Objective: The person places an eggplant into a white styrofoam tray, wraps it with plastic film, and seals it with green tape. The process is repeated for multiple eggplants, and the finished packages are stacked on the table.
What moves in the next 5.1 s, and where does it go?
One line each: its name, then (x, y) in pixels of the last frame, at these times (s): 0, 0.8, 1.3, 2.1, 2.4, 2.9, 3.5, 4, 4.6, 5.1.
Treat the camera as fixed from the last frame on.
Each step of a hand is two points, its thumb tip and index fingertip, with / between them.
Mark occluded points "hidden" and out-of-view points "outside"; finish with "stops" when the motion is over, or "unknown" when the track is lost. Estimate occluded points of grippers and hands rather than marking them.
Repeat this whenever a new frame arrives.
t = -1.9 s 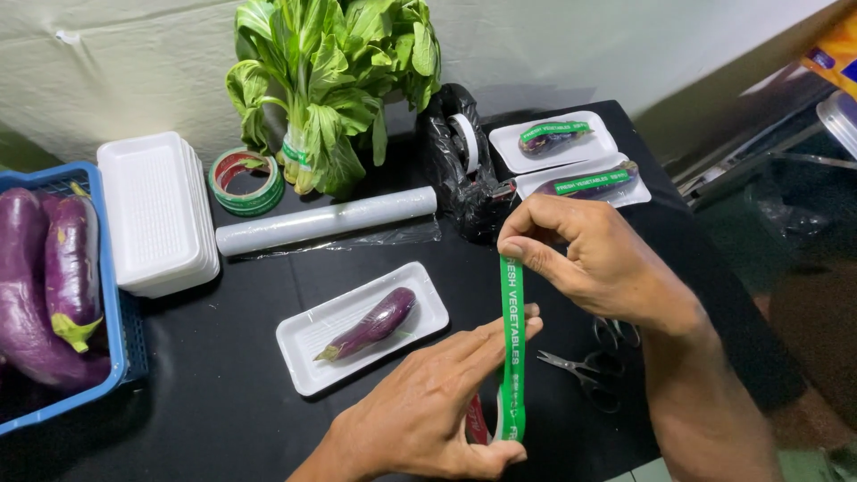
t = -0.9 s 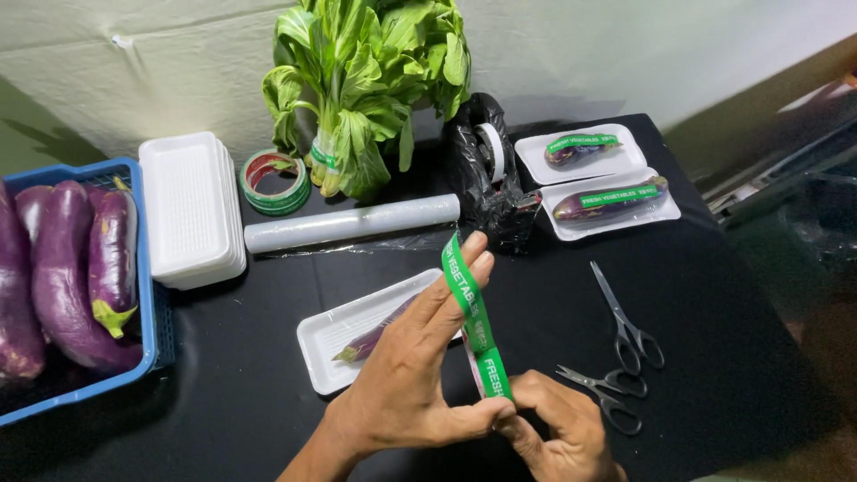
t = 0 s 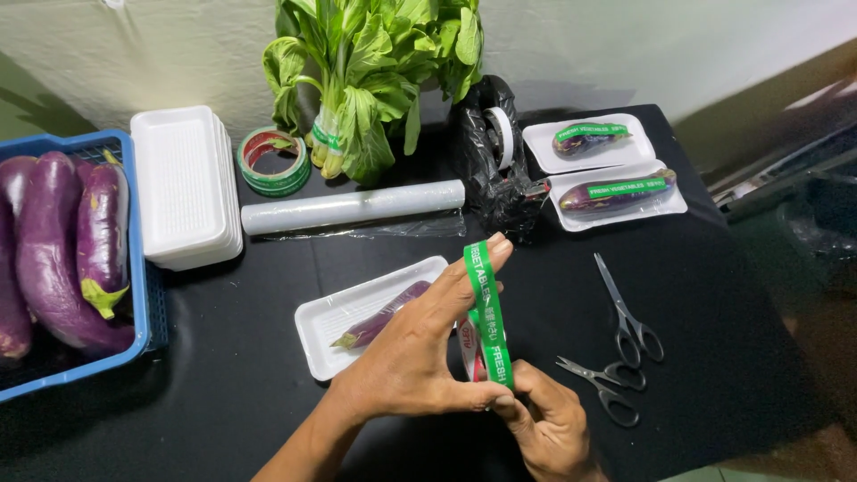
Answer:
green tape roll: (485, 356) (479, 356) (477, 356) (482, 372) (488, 382) (490, 386) (477, 371) (491, 349) (545, 284) (542, 284)
small black-handled scissors: (600, 382) (600, 382) (596, 382) (597, 389) (567, 389) (561, 387) (586, 395) (584, 370) hidden hidden
strip of green printed tape: hidden hidden hidden hidden hidden hidden (489, 280) (476, 261) (446, 258) (457, 264)
left hand: (513, 397)/(507, 249) (499, 394)/(507, 256) (506, 409)/(503, 246) (508, 432)/(522, 270) (509, 443)/(534, 281) (508, 448)/(538, 288) (500, 423)/(510, 265) (520, 398)/(495, 237) (422, 338)/(466, 212) (436, 329)/(460, 209)
right hand: (499, 402)/(485, 396) (493, 404)/(480, 396) (612, 400)/(609, 366) (604, 446)/(568, 360) (579, 438)/(534, 363) (575, 431)/(532, 383) (604, 433)/(584, 365) (577, 398)/(573, 366) (525, 318)/(528, 292) (478, 292)/(479, 308)

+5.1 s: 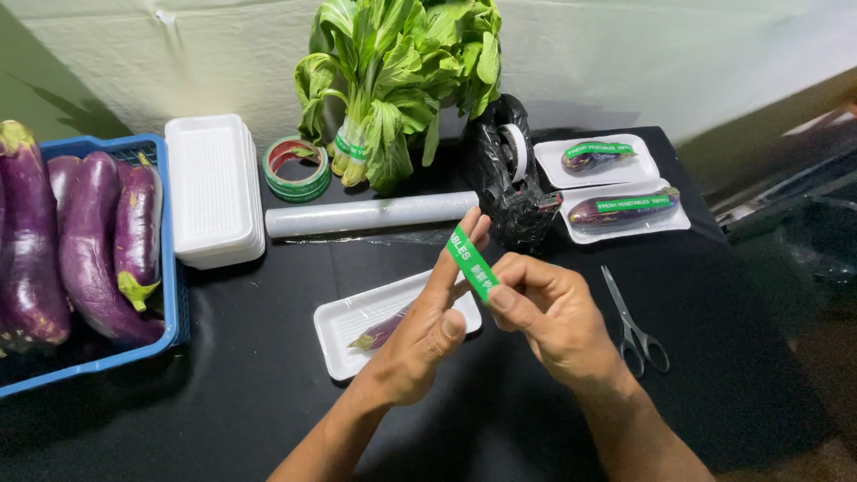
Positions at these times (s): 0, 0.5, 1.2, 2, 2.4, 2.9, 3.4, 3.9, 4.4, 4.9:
strip of green printed tape: (471, 265) (540, 207) (520, 246) (430, 298) (390, 304) (391, 308) (392, 310) (384, 309) stops
left hand: (458, 317)/(474, 215) (513, 294)/(550, 296) (486, 261)/(534, 303) (373, 302)/(375, 321) (346, 312)/(343, 327) (348, 317)/(345, 331) (349, 318)/(346, 335) (351, 319)/(345, 336) (337, 323)/(313, 317) (416, 368)/(388, 311)
right hand: (490, 292)/(490, 308) (584, 196)/(583, 220) (557, 238)/(554, 257) (485, 283)/(519, 301) (440, 284)/(455, 293) (437, 290)/(453, 298) (438, 291)/(456, 295) (423, 339)/(415, 292) stops

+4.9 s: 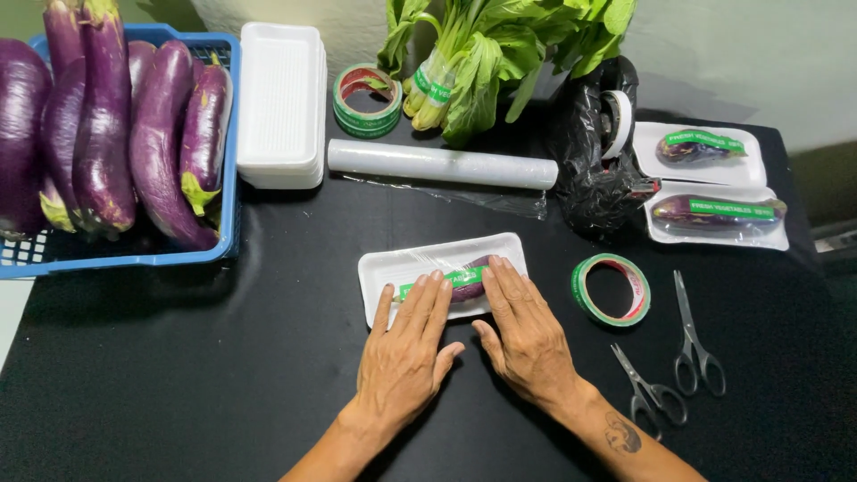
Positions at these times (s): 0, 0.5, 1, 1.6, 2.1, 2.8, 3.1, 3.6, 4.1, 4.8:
small black-handled scissors: (644, 390) (644, 390) (644, 390) (644, 390) (644, 390) (644, 390) (644, 390) (625, 367) (632, 385) hidden
long gray-handled scissors: (691, 339) (691, 339) (691, 339) (691, 339) (691, 339) (691, 339) (808, 309) (722, 357) (680, 363) (656, 349)
white foam tray with wrapped eggplant: (443, 280) (443, 280) (451, 285) (762, 181) (725, 160) (742, 157) stops
strip of green printed tape: (447, 281) (447, 281) (459, 284) (781, 175) (738, 153) (752, 150) stops
left hand: (463, 347)/(448, 283) (415, 339)/(387, 292) (369, 302)/(359, 267) (434, 292)/(445, 274) (440, 278)/(448, 266) (442, 281)/(450, 268) (438, 289)/(449, 272) (434, 286)/(445, 271) (436, 281)/(446, 265) (355, 232)/(354, 207)
right hand: (475, 319)/(484, 272) (480, 316)/(489, 271) (546, 298)/(540, 298) outside (815, 177)/(805, 175) (699, 305)/(714, 301) (691, 351)/(689, 339) (631, 355)/(666, 331) (642, 371)/(673, 340) (540, 246)/(542, 235)

